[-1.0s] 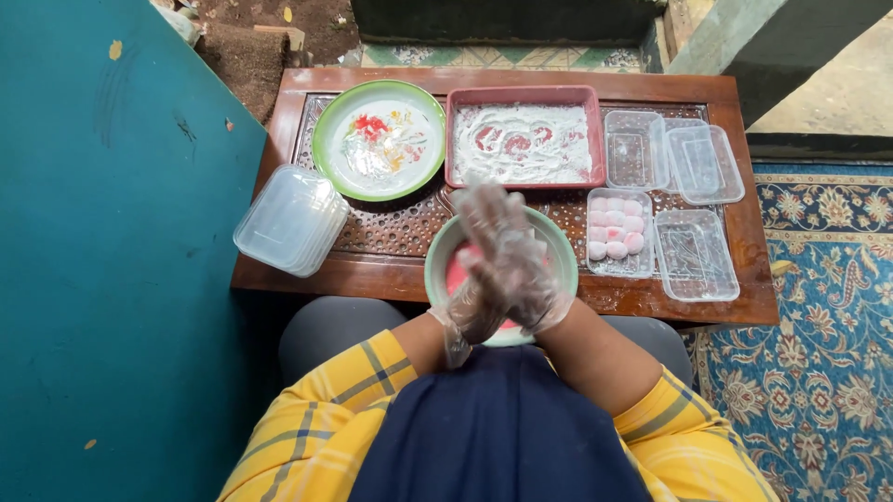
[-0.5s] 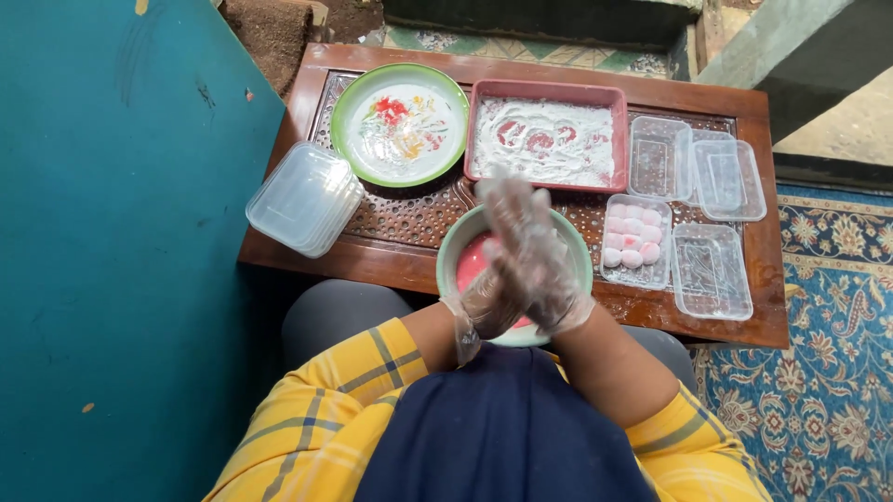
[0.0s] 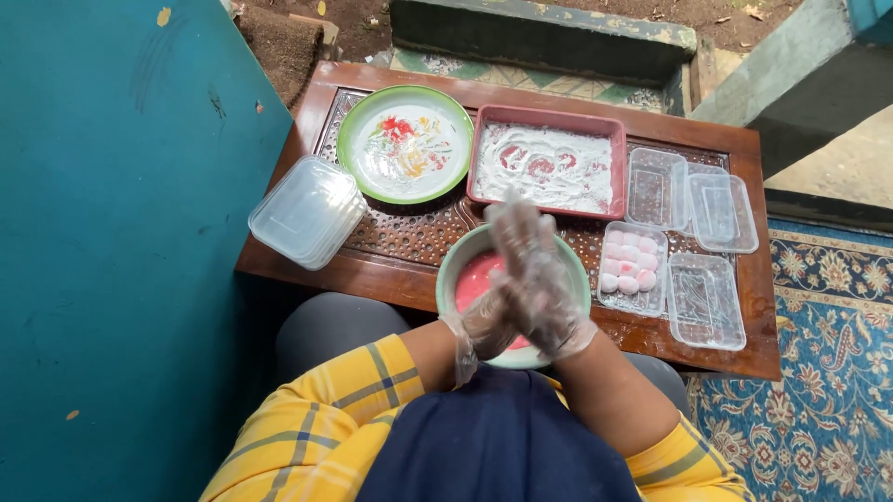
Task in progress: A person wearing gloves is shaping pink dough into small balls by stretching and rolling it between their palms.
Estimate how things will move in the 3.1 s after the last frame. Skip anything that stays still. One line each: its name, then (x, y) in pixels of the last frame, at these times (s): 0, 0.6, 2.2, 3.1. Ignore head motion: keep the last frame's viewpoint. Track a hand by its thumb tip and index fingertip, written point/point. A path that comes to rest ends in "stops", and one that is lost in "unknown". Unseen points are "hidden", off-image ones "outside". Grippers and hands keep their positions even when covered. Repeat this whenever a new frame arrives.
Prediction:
small pink dough ball: (516, 296) (497, 301) (492, 312) (496, 299)
left hand: (462, 278)/(496, 228) (461, 311)/(456, 239) (453, 269)/(469, 214) (462, 284)/(472, 231)
right hand: (495, 289)/(486, 229) (477, 256)/(486, 217) (506, 279)/(487, 246) (497, 271)/(504, 220)

